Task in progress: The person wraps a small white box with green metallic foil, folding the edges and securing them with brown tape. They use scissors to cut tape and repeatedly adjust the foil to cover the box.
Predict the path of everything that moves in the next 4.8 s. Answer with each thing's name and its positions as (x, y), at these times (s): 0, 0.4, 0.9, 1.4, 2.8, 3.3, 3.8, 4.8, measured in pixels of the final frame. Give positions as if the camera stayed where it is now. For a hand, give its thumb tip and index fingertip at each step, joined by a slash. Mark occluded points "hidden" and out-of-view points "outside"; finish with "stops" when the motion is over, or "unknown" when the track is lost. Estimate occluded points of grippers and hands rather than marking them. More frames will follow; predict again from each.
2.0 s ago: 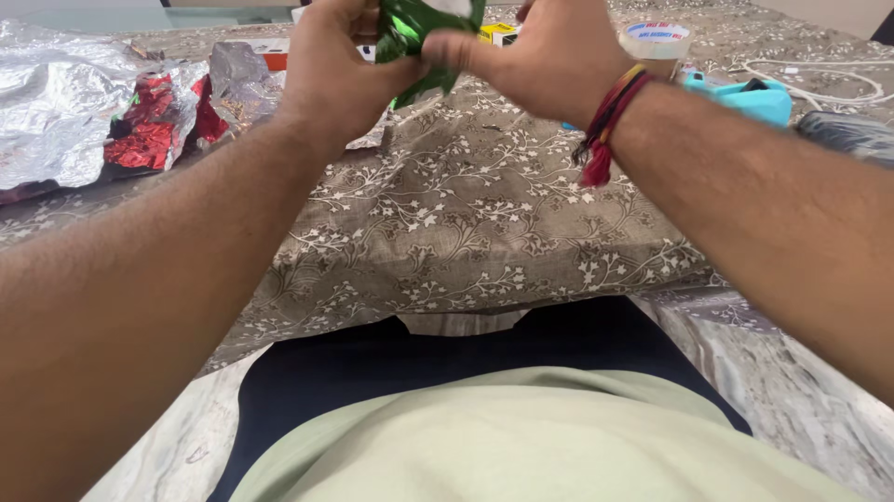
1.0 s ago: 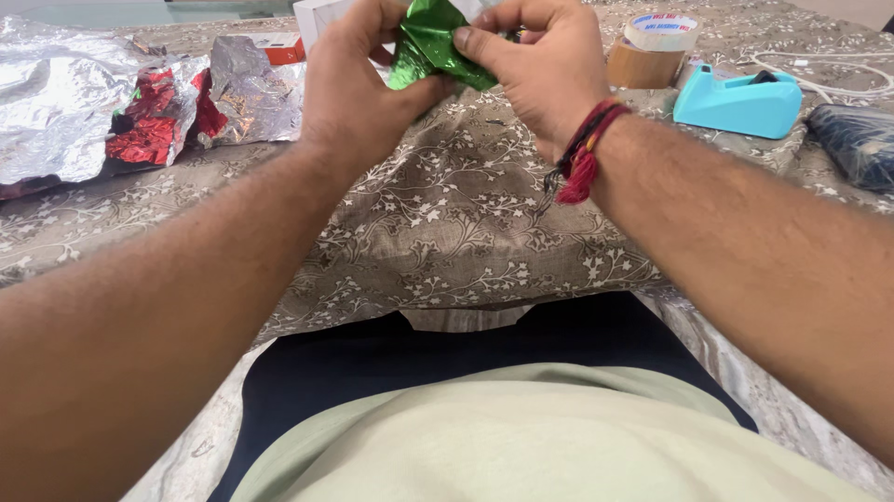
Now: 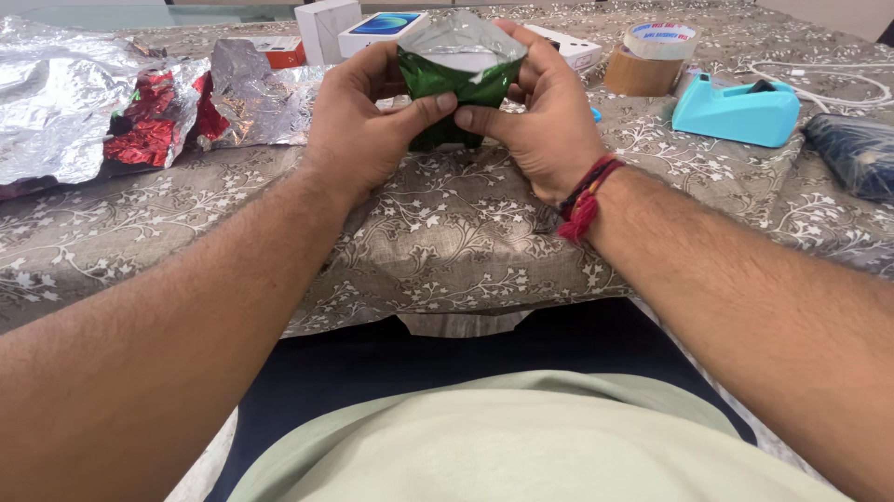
box wrapped in green foil: (458, 84) (457, 109) (455, 108) (470, 94) (469, 100) (471, 101) (454, 94) (463, 103)
left hand: (446, 105)/(430, 54) (444, 106)/(440, 66) (440, 107)/(442, 79) (470, 133)/(438, 25) (469, 123)/(436, 60) (466, 126)/(425, 53) (449, 119)/(415, 58) (447, 134)/(425, 89)
right hand: (462, 116)/(483, 32) (472, 103)/(472, 74) (464, 106)/(465, 63) (461, 12)/(461, 34) (500, 79)/(496, 58) (531, 47)/(536, 44) (499, 79)/(495, 67) (489, 109)/(487, 77)

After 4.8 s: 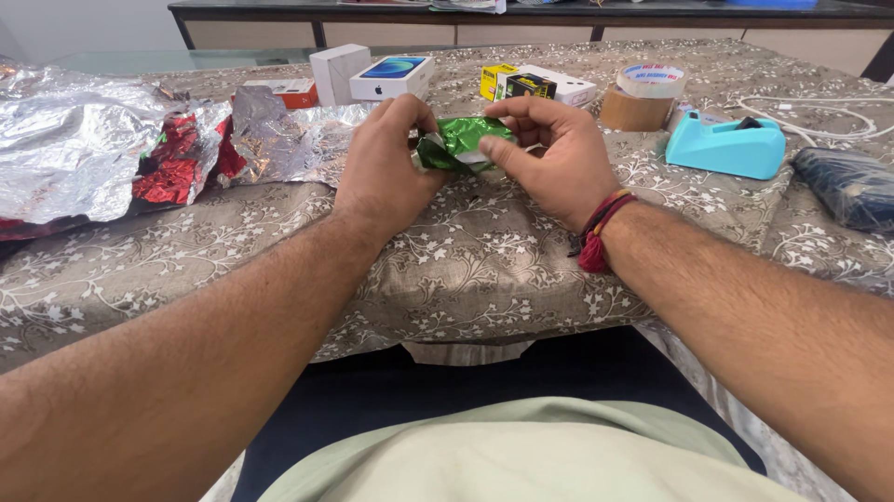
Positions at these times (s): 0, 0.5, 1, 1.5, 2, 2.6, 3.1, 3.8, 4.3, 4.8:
left hand: (449, 172)/(429, 131) (448, 176)/(436, 138) (436, 155)/(437, 140) (445, 158)/(445, 142) (443, 148)/(432, 129) (451, 148)/(439, 137) (455, 157)/(448, 140) (448, 151)/(448, 137) (463, 169)/(450, 127) (457, 149)/(440, 108)
right hand: (488, 149)/(485, 120) (501, 158)/(496, 114) (503, 142)/(494, 108) (493, 151)/(484, 141) (491, 150)/(495, 133) (483, 176)/(490, 87) (480, 162)/(480, 133) (480, 158)/(482, 134) (481, 148)/(487, 131) (482, 167)/(486, 111)

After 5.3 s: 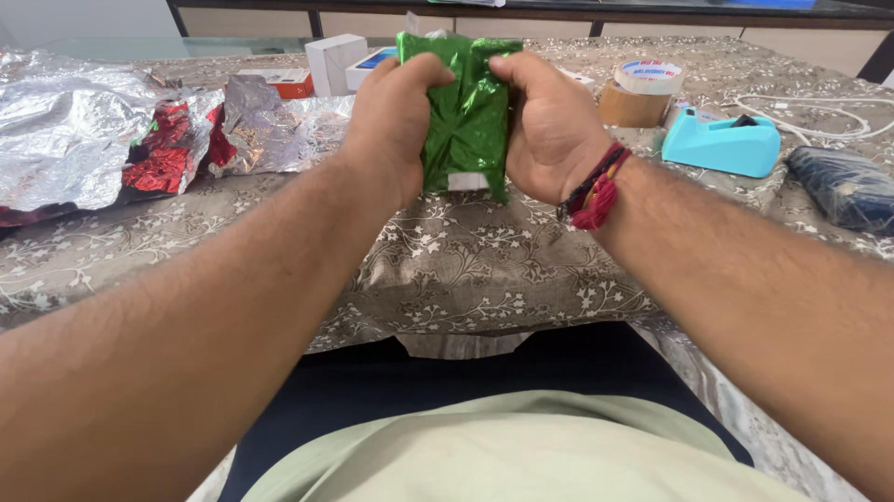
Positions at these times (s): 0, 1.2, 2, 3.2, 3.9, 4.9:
box wrapped in green foil: (462, 119) (469, 156) (470, 157) (467, 143) (472, 152) (470, 156)
left hand: (444, 68)/(444, 58) (457, 107)/(452, 96) (462, 148)/(450, 108) (441, 89)/(442, 87) (445, 93)/(436, 87) (441, 107)/(444, 100)
right hand: (491, 61)/(473, 61) (485, 128)/(482, 106) (489, 125)/(474, 104) (482, 94)/(479, 77) (456, 112)/(469, 86) (484, 129)/(487, 112)

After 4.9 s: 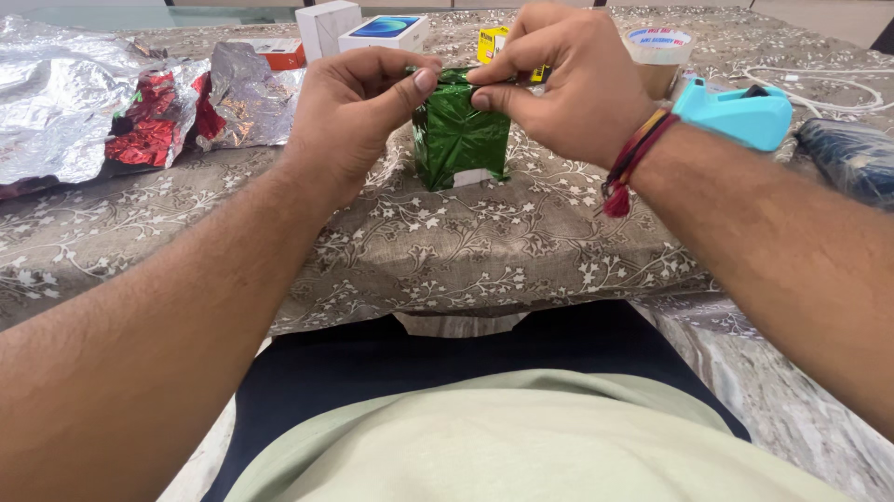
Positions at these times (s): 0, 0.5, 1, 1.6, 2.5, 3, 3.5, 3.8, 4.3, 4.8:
left hand: (431, 77)/(435, 70) (438, 119)/(433, 88) (426, 85)/(424, 79) (420, 73)/(405, 83) (416, 96)/(407, 116) (403, 129)/(399, 122) (421, 67)/(397, 83) (411, 84)/(399, 87) (411, 84)/(397, 85) (417, 88)/(410, 101)
right hand: (477, 102)/(480, 83) (481, 104)/(460, 69) (474, 100)/(455, 77) stops

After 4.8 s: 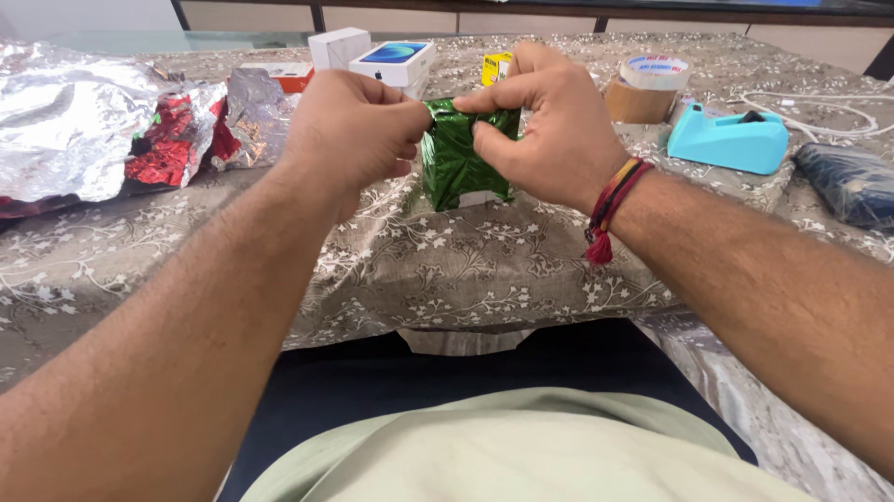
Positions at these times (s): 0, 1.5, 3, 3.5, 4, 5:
box wrapped in green foil: (465, 156) (469, 155) (466, 151) (471, 152) (479, 148) (479, 145)
left hand: (426, 117)/(420, 128) (438, 131)/(419, 132) (431, 130)/(434, 108) (464, 125)/(432, 51) (467, 134)/(468, 108) (479, 142)/(484, 98)
right hand: (482, 128)/(463, 108) (482, 130)/(465, 111) (480, 132)/(464, 107) (496, 137)/(505, 73) (497, 144)/(496, 77) (670, 126)/(688, 87)

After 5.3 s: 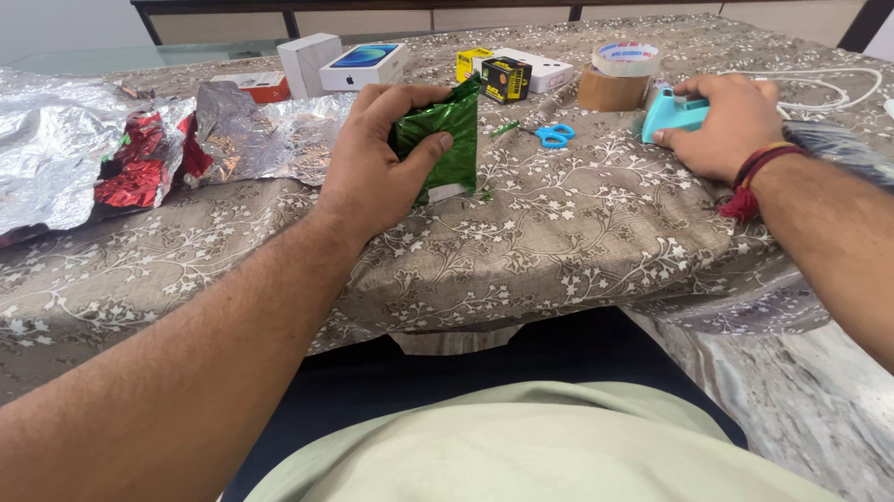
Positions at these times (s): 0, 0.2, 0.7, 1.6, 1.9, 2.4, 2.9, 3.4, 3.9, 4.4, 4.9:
box wrapped in green foil: (444, 144) (441, 140) (433, 137) (437, 137) (432, 137) (397, 115) (366, 90) stops
turquoise tape dispenser: (684, 119) (672, 116) (631, 121) (688, 129) stops
clear tape roll with printed core: (626, 59) (626, 59) (626, 59) (629, 55) (539, 73) (494, 126) (481, 131) (478, 124) (479, 127) (480, 133) (478, 138)
left hand: (445, 143)/(445, 99) (442, 140)/(442, 95) (434, 133)/(431, 92) (437, 134)/(435, 93) (433, 134)/(430, 95) (401, 126)/(388, 80) (400, 124)/(344, 34) (456, 135)/(446, 95) (451, 139)/(450, 111) (443, 136)/(451, 118) (440, 136)/(445, 121)
right hand: (655, 142)/(679, 93) (650, 138)/(669, 93) (616, 131)/(632, 97) (609, 122)/(625, 91) (565, 96)/(565, 79) (527, 124)/(525, 98) (520, 128)/(513, 101) (519, 124)/(511, 100) (518, 125)/(512, 99) stops

